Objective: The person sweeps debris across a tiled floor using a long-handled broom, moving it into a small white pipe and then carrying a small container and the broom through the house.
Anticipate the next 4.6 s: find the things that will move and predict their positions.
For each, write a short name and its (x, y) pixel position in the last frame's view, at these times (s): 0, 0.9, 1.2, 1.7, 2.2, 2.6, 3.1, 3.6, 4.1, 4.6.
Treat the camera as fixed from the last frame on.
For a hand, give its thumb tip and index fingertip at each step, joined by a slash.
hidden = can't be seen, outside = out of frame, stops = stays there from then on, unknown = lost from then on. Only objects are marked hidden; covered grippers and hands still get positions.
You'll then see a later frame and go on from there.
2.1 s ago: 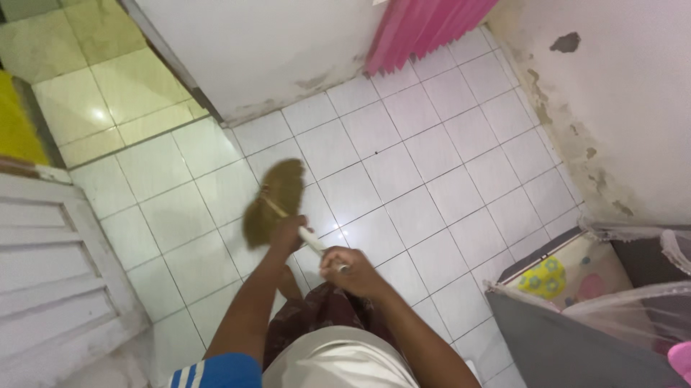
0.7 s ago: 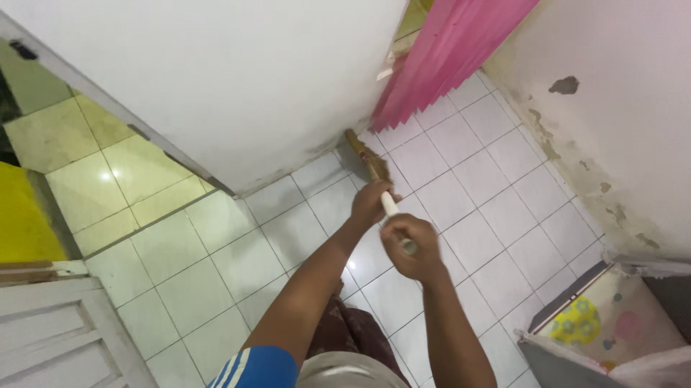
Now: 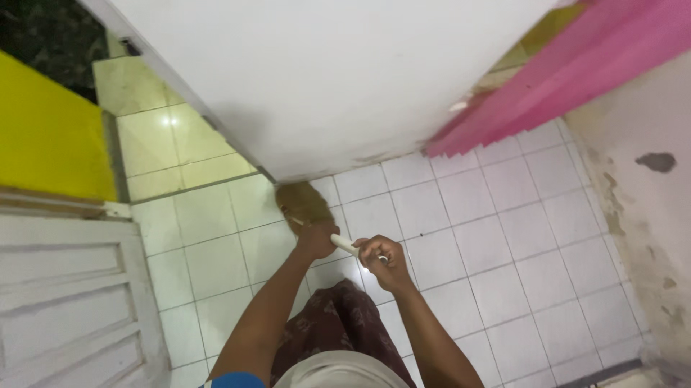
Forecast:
long-handled straw broom with white grip: (315, 228) (111, 273) (24, 385) outside (68, 318) (18, 236) outside (95, 270) (46, 161) (1, 181)
left hand: (336, 242)/(335, 237) (199, 275)/(201, 271) (157, 340)/(156, 323) (120, 341)/(113, 334) (131, 272)/(124, 270) (98, 219)/(90, 214) (90, 214)/(80, 206) (157, 234)/(153, 230) (129, 165)/(126, 165) (89, 156)/(79, 152)
right hand: (365, 254)/(364, 260) outside/(105, 375) outside outside/(10, 280) (21, 239)/(51, 256) outside/(26, 255) outside (55, 164)/(71, 185) (32, 197)/(57, 197) outside

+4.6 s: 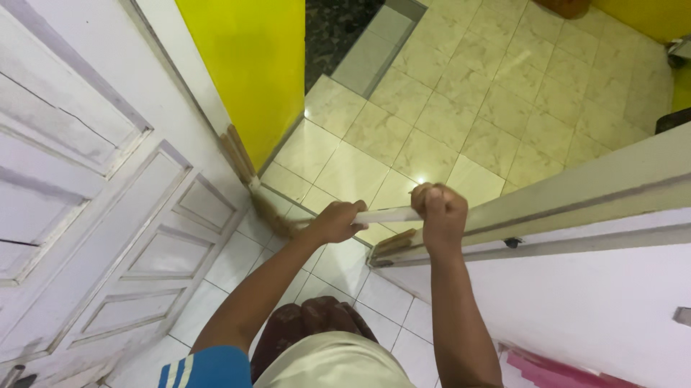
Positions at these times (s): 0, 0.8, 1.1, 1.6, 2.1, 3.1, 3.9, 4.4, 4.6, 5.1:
long-handled straw broom with white grip: (329, 220) (287, 184) (309, 117) (363, 94) (371, 83) (317, 37) (305, 43) (315, 37) (309, 67) (332, 39)
left hand: (366, 226)/(361, 216) (322, 193)/(318, 183) (332, 142)/(331, 134) (397, 136)/(393, 127) (403, 114)/(398, 108) (342, 65)/(342, 65) (324, 60)/(323, 61) (352, 69)/(349, 66) (343, 88)/(337, 90) (347, 80)/(344, 76)
right hand: (428, 189)/(429, 213) (345, 136)/(346, 154) (347, 114)/(349, 130) (443, 59)/(440, 86) (456, 18)/(448, 47) (360, 10)/(361, 31) (333, 38)/(339, 51) outside (356, 17)/(355, 32) (339, 40)/(344, 53)

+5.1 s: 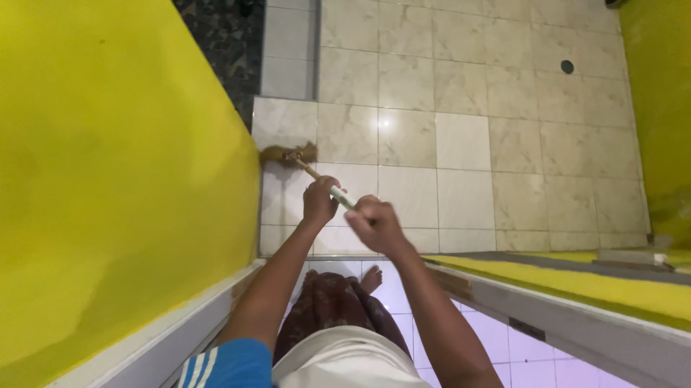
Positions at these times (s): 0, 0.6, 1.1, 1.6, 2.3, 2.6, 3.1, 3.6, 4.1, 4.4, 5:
long-handled straw broom with white grip: (316, 177) (374, 215) (418, 198) (472, 200) (475, 143) (540, 160) (504, 170) (476, 119) (611, 175) (628, 202) (581, 155)
left hand: (344, 192)/(338, 188) (412, 220)/(403, 220) (441, 213)/(432, 212) (468, 214)/(469, 212) (482, 187)/(478, 179) (529, 221)/(525, 214) (488, 206)/(489, 203) (468, 162)/(467, 155) (579, 230)/(581, 225) (589, 238)/(596, 237) (565, 200)/(561, 191)
right hand: (349, 214)/(364, 228) (503, 167)/(488, 189) (498, 164)/(500, 186) (488, 194)/(502, 209) (616, 204)/(591, 214) outside (541, 188)/(542, 195) (554, 178)/(548, 182) outside (687, 202)/(682, 209) (682, 225)/(669, 226)

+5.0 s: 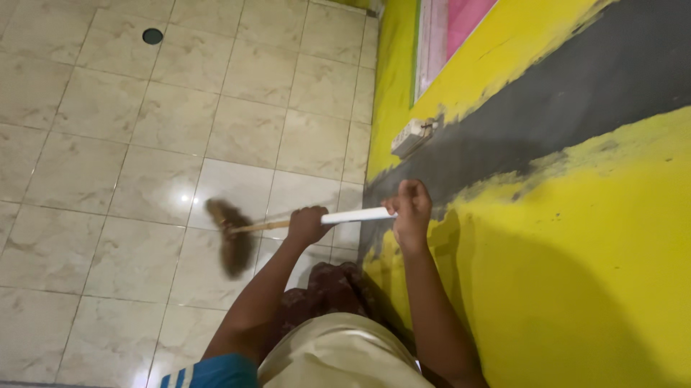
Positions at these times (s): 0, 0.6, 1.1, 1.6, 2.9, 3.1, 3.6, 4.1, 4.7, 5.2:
long-handled straw broom with white grip: (285, 224) (360, 170) (283, 122) (216, 99) (274, 25) (248, 16) outside outside outside outside
left hand: (337, 225)/(324, 221) (399, 199)/(395, 194) (319, 148)/(317, 146) (273, 121)/(266, 121) (302, 54)/(302, 50) (282, 47)/(281, 44) outside outside outside outside
right hand: (404, 182)/(401, 189) (500, 175)/(499, 185) (333, 107)/(336, 112) (321, 51)/(323, 59) outside/(344, 5) outside outside outside outside outside

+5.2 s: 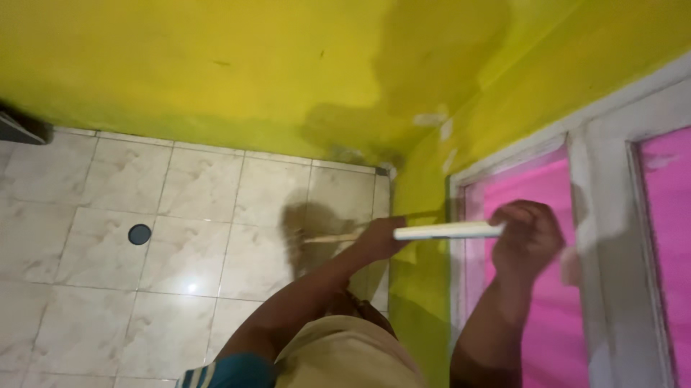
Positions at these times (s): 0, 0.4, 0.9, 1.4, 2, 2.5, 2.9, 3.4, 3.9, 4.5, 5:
long-handled straw broom with white grip: (361, 237) (406, 178) (284, 186) (250, 152) (173, 165) (107, 262) (98, 177) (100, 103) (65, 182) outside outside
left hand: (410, 239)/(403, 233) (433, 192)/(432, 186) (315, 191)/(312, 191) (297, 144)/(291, 146) (222, 160)/(220, 160) (170, 226)/(165, 229) (161, 144)/(153, 148) (158, 95)/(153, 94) (119, 162)/(118, 162) (39, 50)/(30, 52) (30, 130)/(29, 132)
right hand: (515, 204)/(504, 206) (453, 173)/(453, 171) (348, 185)/(346, 186) (348, 97)/(348, 101) (202, 134)/(204, 138) (141, 162)/(148, 170) (130, 41)/(132, 52) (85, 46)/(88, 49) (76, 86)/(91, 98) outside outside

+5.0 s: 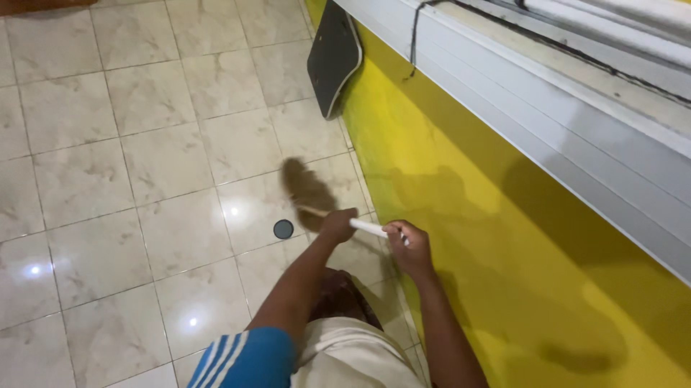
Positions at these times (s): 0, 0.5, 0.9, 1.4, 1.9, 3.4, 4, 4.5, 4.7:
long-handled straw broom with white grip: (326, 216) (236, 229) (315, 164) (330, 96) (221, 128) (135, 48) outside outside outside
left hand: (359, 222)/(357, 220) (292, 225)/(285, 224) (364, 173)/(359, 168) (357, 123)/(353, 119) (264, 138)/(259, 138) (189, 70)/(186, 71) outside outside outside
right hand: (390, 228)/(386, 228) (352, 197)/(345, 204) (432, 127)/(429, 134) (350, 83)/(349, 83) (299, 90)/(297, 101) outside/(198, 3) outside outside outside

